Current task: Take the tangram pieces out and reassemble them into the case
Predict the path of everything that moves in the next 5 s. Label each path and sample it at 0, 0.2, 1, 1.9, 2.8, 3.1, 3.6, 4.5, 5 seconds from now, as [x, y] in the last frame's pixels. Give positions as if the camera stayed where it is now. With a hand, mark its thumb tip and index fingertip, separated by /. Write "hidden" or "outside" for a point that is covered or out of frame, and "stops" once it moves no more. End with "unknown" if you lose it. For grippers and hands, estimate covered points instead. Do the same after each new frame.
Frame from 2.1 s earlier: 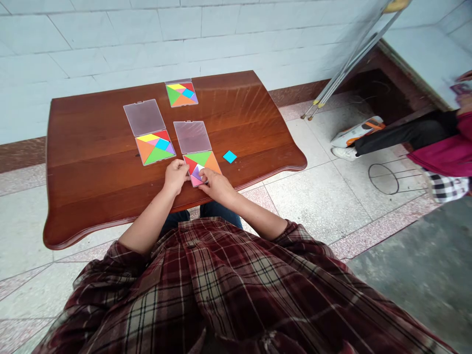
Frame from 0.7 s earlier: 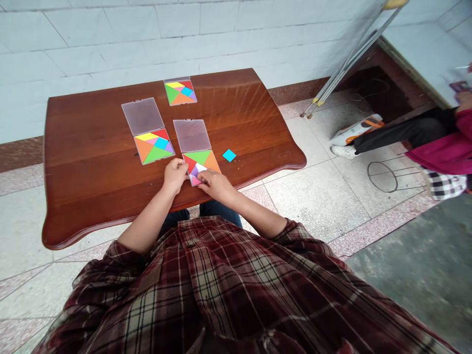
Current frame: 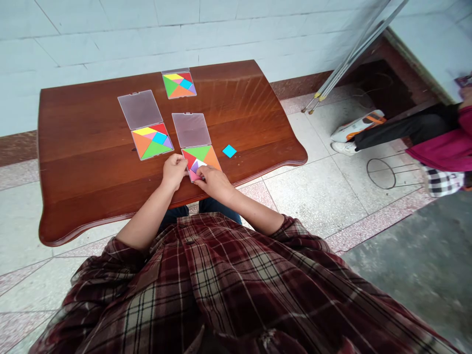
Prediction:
small pink triangle piece: [193, 177] [193, 176] [231, 156] stops
right hand: [196, 181]/[197, 178] [196, 182]/[195, 176] [229, 159]/[229, 157] [196, 174]/[195, 164] [196, 171]/[195, 164] [194, 168]/[195, 156] [192, 178]/[190, 168] [193, 182]/[192, 174] [194, 178]/[193, 176]

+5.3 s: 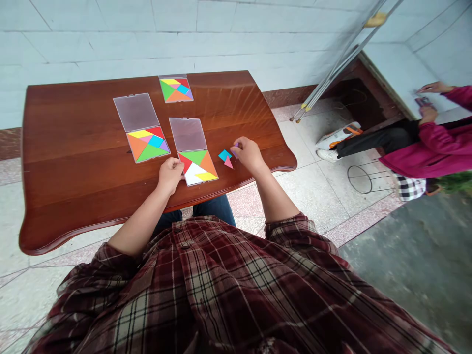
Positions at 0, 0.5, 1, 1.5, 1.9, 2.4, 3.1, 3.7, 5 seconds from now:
small purple triangle piece: [237, 146] [237, 157] [237, 157] [237, 157] [237, 157] [237, 157] [237, 157] [237, 157] hidden
red triangle piece: [184, 163] [184, 163] [185, 167] [188, 174] [188, 176] [188, 176] [188, 171] [191, 177] [190, 182]
right hand: [230, 150]/[229, 149] [201, 162]/[194, 158] [196, 173]/[185, 171] [197, 167]/[187, 165] [192, 172]/[187, 171] [189, 176]/[188, 170] [190, 170]/[188, 169] [188, 185]/[188, 177] [226, 159]/[225, 159]

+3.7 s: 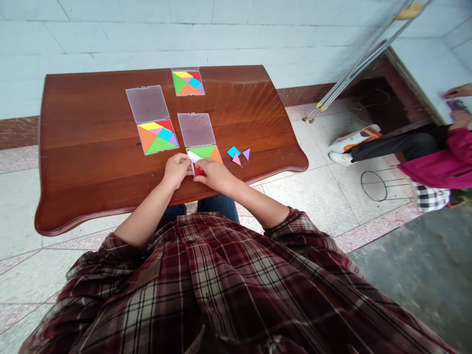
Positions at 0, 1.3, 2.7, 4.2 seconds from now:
left hand: [192, 162]/[192, 160] [189, 162]/[192, 160] [183, 170]/[185, 167] [183, 170]/[186, 166]
right hand: [195, 179]/[195, 172] [235, 156]/[234, 155] [243, 156]/[245, 149] [251, 150]/[253, 151]

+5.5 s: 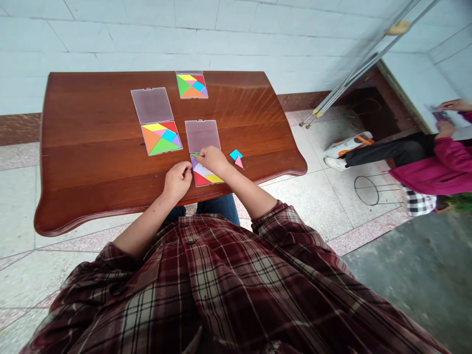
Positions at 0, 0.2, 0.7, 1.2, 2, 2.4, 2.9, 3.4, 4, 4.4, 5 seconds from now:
small pink triangle piece: [239, 162] [239, 162] [238, 161] [238, 161] [249, 154] [249, 156] stops
blue square piece: [235, 154] [235, 154] [235, 154] [235, 154] [235, 154] [234, 154] [202, 166] stops
right hand: [197, 159]/[199, 163] [196, 158]/[199, 161] [228, 151]/[227, 156] [242, 160]/[241, 158] [244, 159]/[247, 155] [233, 159]/[236, 150] [203, 171]/[204, 161] [202, 170]/[201, 161] [213, 167]/[209, 171] [212, 169]/[207, 170] [207, 170]/[204, 170]

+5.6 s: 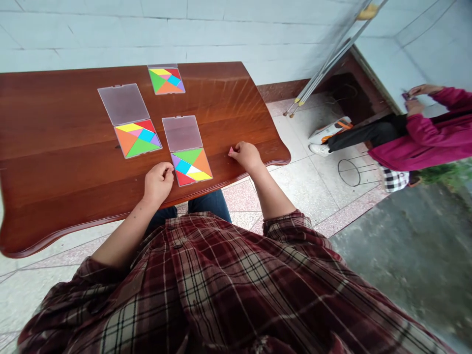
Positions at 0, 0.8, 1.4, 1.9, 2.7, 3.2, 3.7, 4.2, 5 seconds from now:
small pink triangle piece: [232, 152] [224, 147] hidden hidden [192, 169] stops
left hand: [169, 172]/[173, 172] [169, 172]/[173, 172] [169, 173]/[174, 173] [170, 173]/[174, 173] [169, 173]/[174, 173] [169, 173]/[173, 172] [182, 176]/[178, 164] stops
right hand: [232, 153]/[234, 152] [222, 151]/[224, 149] [195, 167]/[194, 170] [194, 171]/[193, 171] [206, 162]/[201, 163] [219, 161]/[214, 158] [222, 161]/[215, 161] [220, 161]/[213, 159] [220, 160]/[213, 157]

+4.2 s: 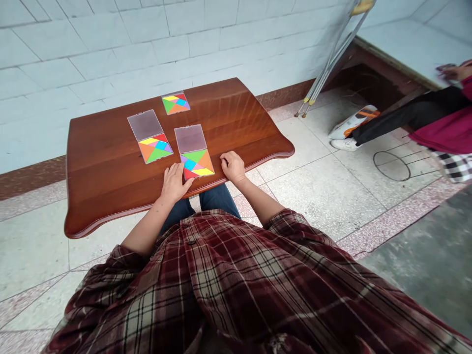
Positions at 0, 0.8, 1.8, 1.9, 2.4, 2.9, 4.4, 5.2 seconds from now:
left hand: [192, 178]/[186, 164] [190, 176]/[186, 164] [190, 181]/[184, 167] [190, 181]/[185, 167] [191, 181]/[184, 166] [185, 178]/[182, 167] [182, 179]/[185, 173] [188, 179]/[189, 170]
right hand: [224, 159]/[219, 159] [224, 159]/[219, 158] [224, 163]/[220, 165] [224, 163]/[220, 165] [225, 163]/[221, 165] [225, 163]/[221, 165] [217, 165]/[212, 163] [231, 155]/[228, 149]

